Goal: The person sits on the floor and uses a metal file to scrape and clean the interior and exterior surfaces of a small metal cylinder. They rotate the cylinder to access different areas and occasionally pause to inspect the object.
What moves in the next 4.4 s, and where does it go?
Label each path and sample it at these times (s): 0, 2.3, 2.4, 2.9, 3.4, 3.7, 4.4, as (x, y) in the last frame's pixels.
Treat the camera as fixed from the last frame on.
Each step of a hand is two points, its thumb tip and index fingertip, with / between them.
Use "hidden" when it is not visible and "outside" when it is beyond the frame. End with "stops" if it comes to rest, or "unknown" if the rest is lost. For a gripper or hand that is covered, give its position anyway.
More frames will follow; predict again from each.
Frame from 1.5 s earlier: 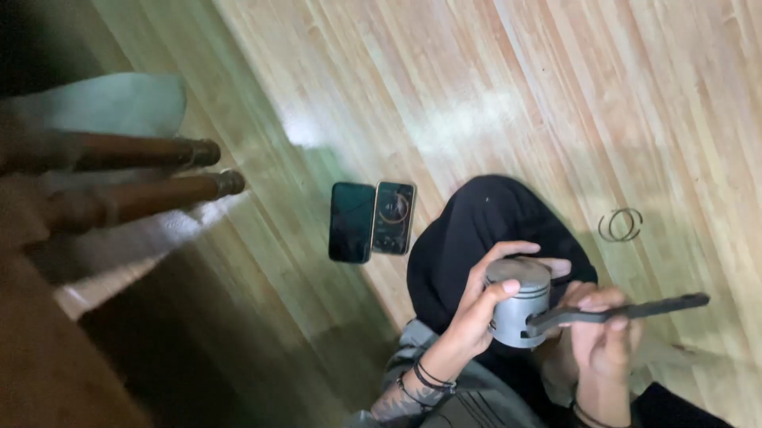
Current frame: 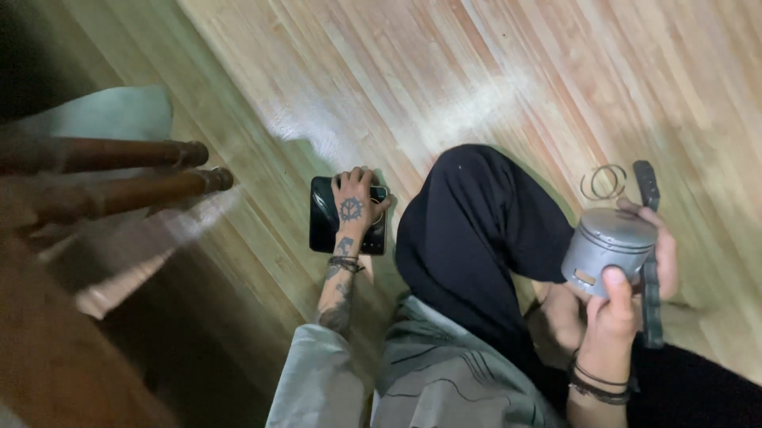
gray metal cylinder (piston): (607, 253) outside outside (614, 343) (663, 421) outside outside
dark bent metal file: (651, 256) outside outside outside outside outside outside
left hand: (391, 200)/(372, 185) outside outside (635, 320)/(639, 298) outside/(741, 369) outside outside
right hand: (611, 269)/(638, 210) outside outside outside outside outside outside

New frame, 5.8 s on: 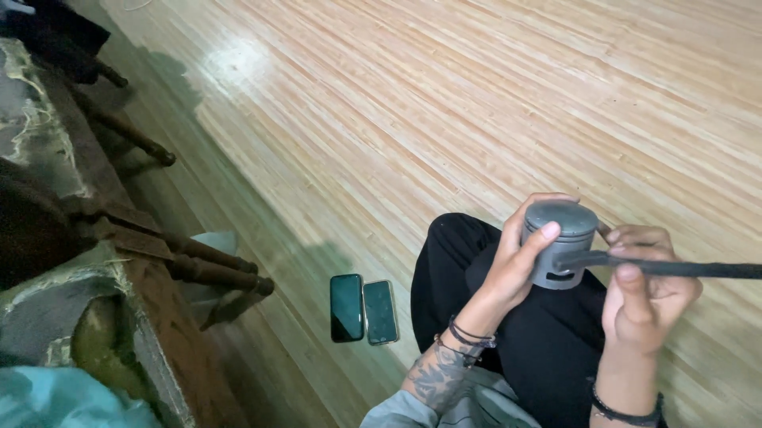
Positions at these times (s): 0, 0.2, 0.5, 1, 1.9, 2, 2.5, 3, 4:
gray metal cylinder (piston): (560, 244) (560, 245) (565, 248) (564, 254) (558, 249) (559, 253) (565, 263) (555, 254) (601, 274)
dark bent metal file: (667, 267) (671, 275) (674, 272) (688, 274) (671, 271) (675, 269) (690, 266) (699, 273) (748, 278)
left hand: (557, 222)/(573, 202) (528, 210)/(573, 204) (539, 215)/(568, 200) (539, 219)/(571, 203) (552, 234)/(577, 204) (555, 232)/(581, 211) (558, 233)/(582, 208) (541, 254)/(547, 219) (633, 319)/(621, 238)
right hand: (621, 264)/(614, 255) (608, 273)/(599, 260) (619, 267)/(608, 257) (633, 268)/(620, 255) (627, 278)/(613, 268) (633, 274)/(614, 261) (648, 272)/(625, 258) (666, 272)/(652, 257) (710, 277)/(710, 274)

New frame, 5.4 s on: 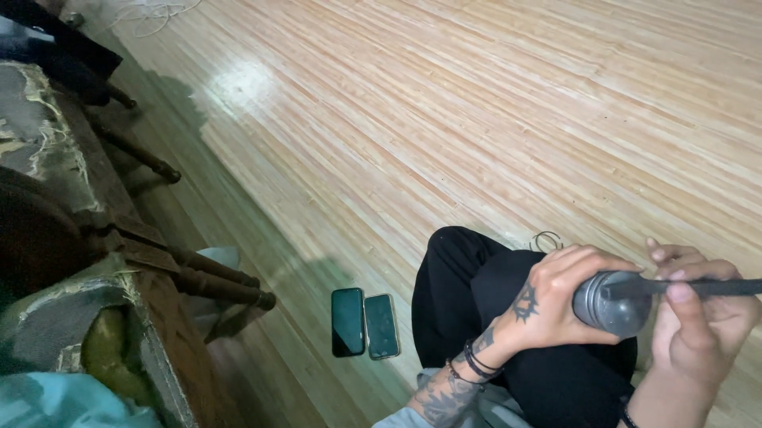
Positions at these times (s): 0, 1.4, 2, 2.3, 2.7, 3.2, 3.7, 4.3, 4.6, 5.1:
gray metal cylinder (piston): (612, 303) (607, 291) (595, 280) (589, 274) (589, 278) (589, 280) (592, 283) (591, 281) (597, 287) (602, 290)
dark bent metal file: (702, 288) (707, 296) (694, 303) (701, 289) (702, 295) (699, 290) (709, 276) (703, 288) (701, 290) (692, 297)
left hand: (632, 332)/(634, 272) (634, 322)/(624, 259) (628, 311)/(607, 244) (625, 308)/(602, 241) (626, 311)/(603, 243) (622, 313)/(603, 245) (625, 315)/(607, 247) (623, 316)/(606, 248) (626, 320)/(610, 252) (629, 321)/(616, 257)
right hand: (671, 288)/(674, 285) (671, 293)/(659, 287) (675, 301)/(662, 294) (676, 293)/(660, 288) (683, 295)/(667, 289) (684, 289)/(665, 288) (691, 278)/(671, 276) (680, 290)/(661, 284) (684, 293)/(659, 286) (678, 300)/(650, 297)

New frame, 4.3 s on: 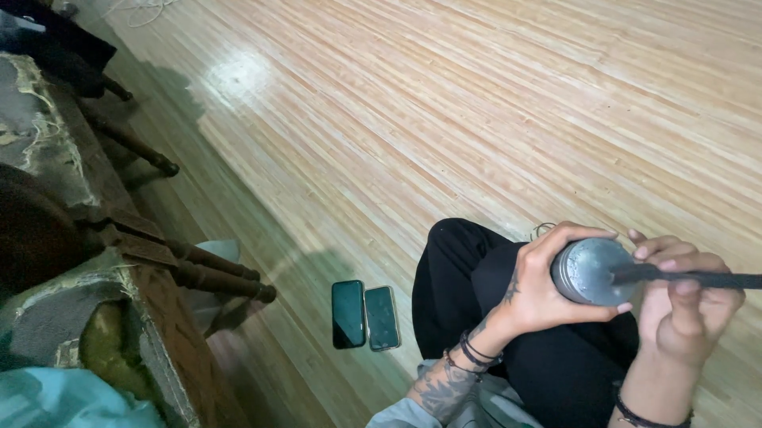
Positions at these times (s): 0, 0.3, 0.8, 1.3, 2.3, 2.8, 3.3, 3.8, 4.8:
gray metal cylinder (piston): (594, 273) (600, 280) (605, 282) (607, 284) (600, 278) (599, 278) (599, 278) (600, 282) (604, 283)
dark bent metal file: (707, 279) (705, 282) (696, 289) (714, 289) (713, 288) (717, 291) (717, 280) (719, 281) (750, 303)
left hand: (627, 308)/(610, 240) (629, 312)/(614, 244) (632, 314)/(619, 249) (635, 316)/(623, 252) (632, 308)/(613, 240) (634, 310)/(615, 242) (633, 313)/(615, 246) stops
right hand: (684, 282)/(665, 276) (688, 285)/(663, 278) (682, 292)/(653, 289) (679, 288)/(660, 278) (691, 286)/(667, 280) (687, 285)/(669, 281) (693, 282)/(670, 280) (693, 279)/(670, 279) (671, 295)/(652, 293)

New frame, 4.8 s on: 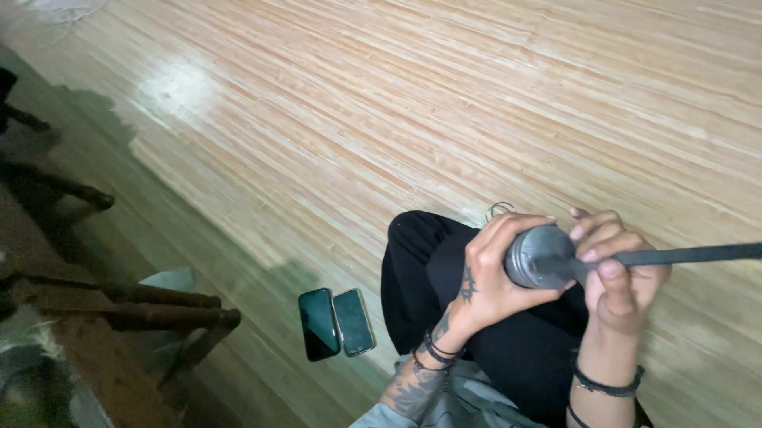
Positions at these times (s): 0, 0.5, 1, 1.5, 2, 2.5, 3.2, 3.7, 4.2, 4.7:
gray metal cylinder (piston): (541, 257) (537, 255) (542, 261) (540, 261) (537, 260) (528, 250) (527, 256) (530, 266) (496, 210) (514, 230)
dark bent metal file: (667, 256) (656, 260) (661, 253) (652, 240) (655, 228) (649, 259) (713, 242) (669, 244) (662, 231) (595, 278)
left hand: (571, 279)/(548, 223) (567, 277)/(546, 218) (566, 277)/(553, 224) (567, 279)/(528, 196) (566, 288)/(510, 185) (562, 279)/(503, 181) (560, 287)/(530, 215) (523, 256)/(541, 218) (457, 205)/(501, 195) (532, 257)/(517, 194)
right hand: (601, 259)/(586, 259) (591, 269)/(572, 266) (592, 257)/(573, 255) (601, 236)/(580, 238) (610, 217)/(597, 217) (591, 265)/(581, 266) (677, 230)/(670, 227) (683, 261)/(658, 206) (578, 354)/(681, 202) (589, 283)/(607, 260)

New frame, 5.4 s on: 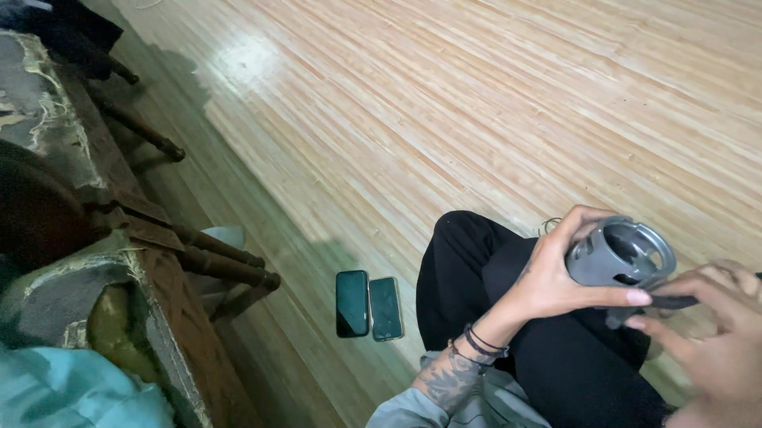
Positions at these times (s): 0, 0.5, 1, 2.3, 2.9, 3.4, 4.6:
gray metal cylinder (piston): (618, 257) (616, 263) (620, 277) (611, 275) (612, 273) (612, 258) (610, 269)
dark bent metal file: (652, 304) (677, 291) (701, 292) (648, 312) (675, 299) (664, 297) (660, 305)
left hand: (640, 302)/(623, 223) (632, 277)/(636, 223) (642, 301)/(644, 241) (634, 306)/(637, 235) (631, 297)/(631, 237) (629, 279)/(619, 213) (632, 307)/(631, 235)
right hand: (630, 310)/(659, 297) (656, 299)/(680, 285) (679, 300)/(696, 284) (628, 327)/(658, 312) (645, 309)/(668, 297) (628, 304)/(665, 298) (625, 317)/(663, 300)

